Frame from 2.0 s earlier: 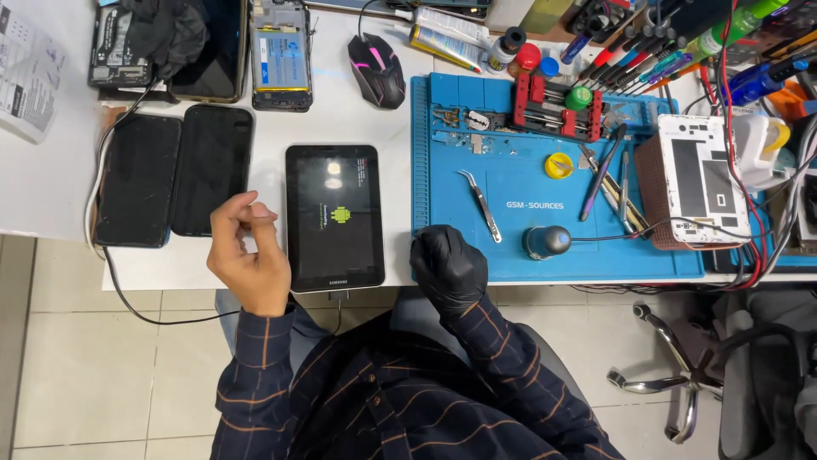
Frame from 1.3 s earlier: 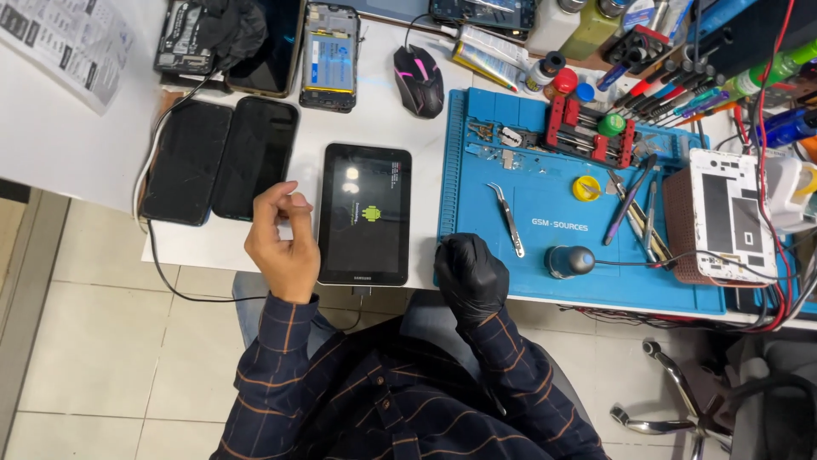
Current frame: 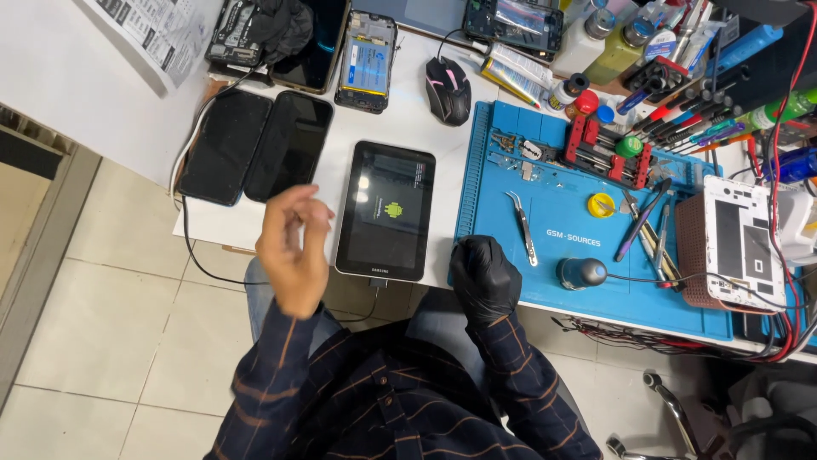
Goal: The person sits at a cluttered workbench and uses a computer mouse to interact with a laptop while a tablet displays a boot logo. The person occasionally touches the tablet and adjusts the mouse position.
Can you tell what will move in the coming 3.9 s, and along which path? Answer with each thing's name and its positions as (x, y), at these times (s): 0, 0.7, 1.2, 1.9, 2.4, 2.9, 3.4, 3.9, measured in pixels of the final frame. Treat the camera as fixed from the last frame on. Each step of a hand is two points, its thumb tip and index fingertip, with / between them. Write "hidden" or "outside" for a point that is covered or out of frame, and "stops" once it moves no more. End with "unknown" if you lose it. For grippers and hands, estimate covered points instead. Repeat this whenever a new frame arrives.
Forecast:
left hand: (319, 207)/(317, 191) (359, 393)/(381, 393) (377, 370)/(380, 371) (363, 378)/(374, 377) (357, 396)/(363, 365) (338, 455)/(340, 434) (306, 188)/(307, 181) (318, 169)/(302, 144)
right hand: (467, 243)/(465, 248) (473, 248)/(468, 250) (473, 251)/(471, 258) (473, 253)/(469, 255) (442, 379)/(431, 362) (436, 314)/(432, 303) (443, 135)/(442, 139) (440, 105)/(434, 107)

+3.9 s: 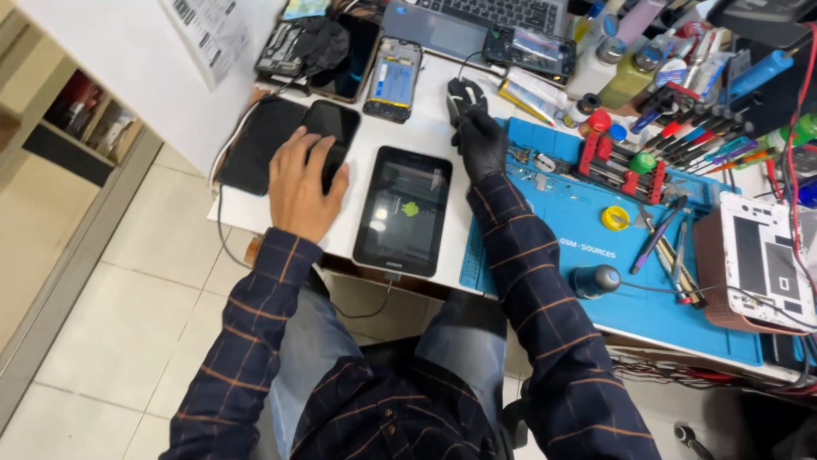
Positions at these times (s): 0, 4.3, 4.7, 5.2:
left hand: (345, 163)/(333, 140) (383, 402)/(379, 406) (346, 340)/(303, 303) (334, 322)/(296, 292)
right hand: (460, 119)/(454, 121) (456, 117)/(464, 82) stops

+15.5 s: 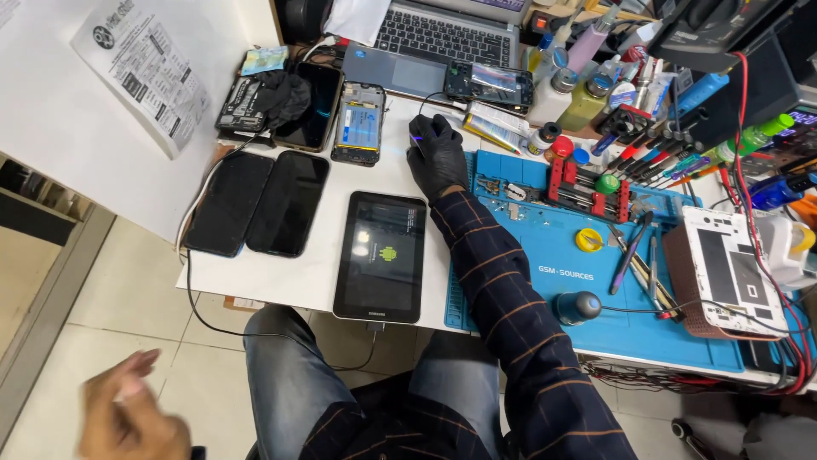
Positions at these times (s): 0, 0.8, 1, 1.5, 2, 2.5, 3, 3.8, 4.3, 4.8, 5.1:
left hand: (129, 376)/(150, 357) (297, 353)/(248, 346) (297, 352)/(248, 347) (297, 351)/(248, 347) (283, 355)/(259, 342) (300, 254)/(315, 246) (311, 212)/(320, 217) (312, 214)/(321, 220) (321, 218)/(325, 226) stops

